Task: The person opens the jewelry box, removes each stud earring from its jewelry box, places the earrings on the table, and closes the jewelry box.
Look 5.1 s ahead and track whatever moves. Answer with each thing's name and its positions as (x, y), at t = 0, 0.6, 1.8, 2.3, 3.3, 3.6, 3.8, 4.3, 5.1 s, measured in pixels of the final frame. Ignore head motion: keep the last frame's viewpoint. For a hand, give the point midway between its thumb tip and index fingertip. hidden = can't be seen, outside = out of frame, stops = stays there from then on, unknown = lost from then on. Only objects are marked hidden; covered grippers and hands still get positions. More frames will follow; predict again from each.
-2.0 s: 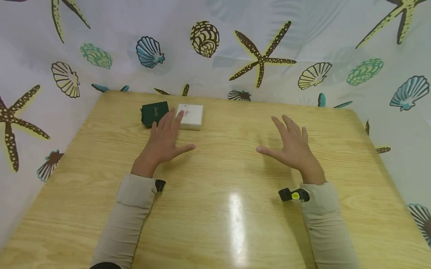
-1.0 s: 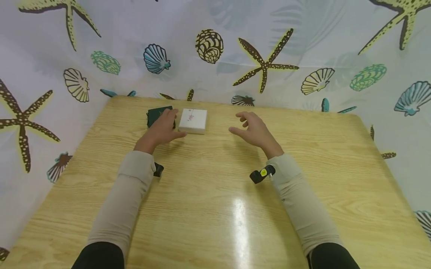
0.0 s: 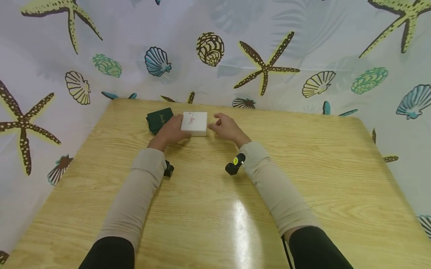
white jewelry box base with black insert: (195, 132) (196, 134) (198, 141) (202, 147) (212, 162) (217, 167) (220, 169) (220, 171) (217, 172)
white box lid with pink lettering: (195, 123) (196, 123) (198, 131) (203, 137) (212, 152) (217, 156) (220, 159) stops
left hand: (191, 126) (194, 128) (193, 131) (198, 138) (205, 150) (211, 157) (213, 159) (210, 161) (210, 161)
right hand: (212, 121) (209, 124) (212, 130) (216, 136) (226, 147) (229, 150) (231, 152) (231, 155) (219, 160)

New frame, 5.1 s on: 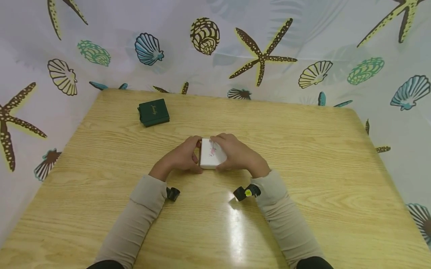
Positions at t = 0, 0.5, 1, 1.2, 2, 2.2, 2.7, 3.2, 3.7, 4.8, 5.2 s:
white box lid with pink lettering: (215, 152) (216, 155) (216, 155) (216, 155) (216, 155) (216, 155) (216, 155) (216, 154) (217, 153) (220, 147) (226, 143)
right hand: (215, 152) (215, 155) (215, 155) (215, 154) (216, 154) (216, 154) (217, 154) (217, 152) (218, 151) (220, 147) (226, 144)

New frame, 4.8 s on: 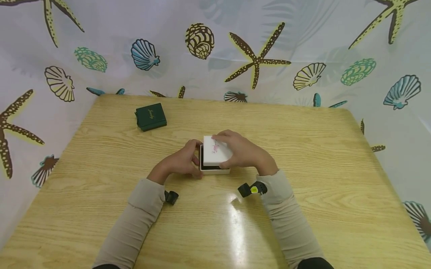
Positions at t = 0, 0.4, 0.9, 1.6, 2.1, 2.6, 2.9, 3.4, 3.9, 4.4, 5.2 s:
white box lid with pink lettering: (218, 149) (223, 145) (239, 138) (252, 135) (256, 132) stops
right hand: (217, 150) (223, 146) (238, 139) (248, 138) (253, 134) (254, 132) (253, 135) (252, 137) (251, 136) (240, 136) (229, 147)

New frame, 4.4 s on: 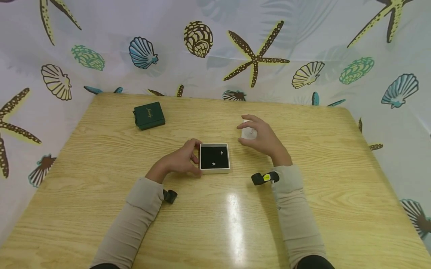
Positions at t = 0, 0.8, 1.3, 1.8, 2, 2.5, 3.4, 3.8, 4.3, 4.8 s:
right hand: (239, 135) (228, 145) (223, 151) stops

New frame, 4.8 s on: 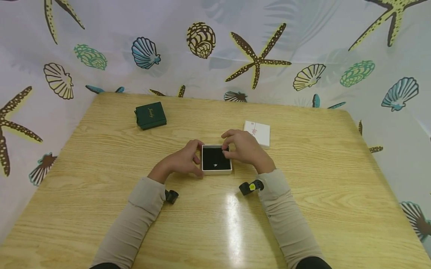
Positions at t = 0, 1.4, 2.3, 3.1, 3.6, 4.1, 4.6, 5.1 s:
small silver stud earring: (223, 151) (246, 153) (249, 153) (248, 154) (247, 156) hidden hidden hidden
right hand: (225, 151) (247, 153) (249, 153) (248, 155) (248, 156) (246, 156) (240, 153) (228, 156)

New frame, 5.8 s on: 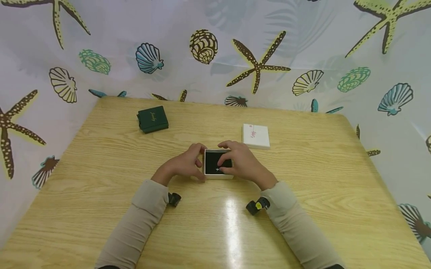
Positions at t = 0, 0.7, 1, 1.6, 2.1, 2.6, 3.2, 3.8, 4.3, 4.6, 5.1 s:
small silver stud earring: (218, 170) (217, 170) (217, 171) (218, 171) (217, 171) (217, 170) (218, 168) (228, 160) (237, 157) (243, 156) (251, 157)
right hand: (220, 166) (219, 168) (219, 170) (219, 170) (218, 170) (218, 170) (220, 167) (230, 159) (238, 156) (244, 155) (251, 157)

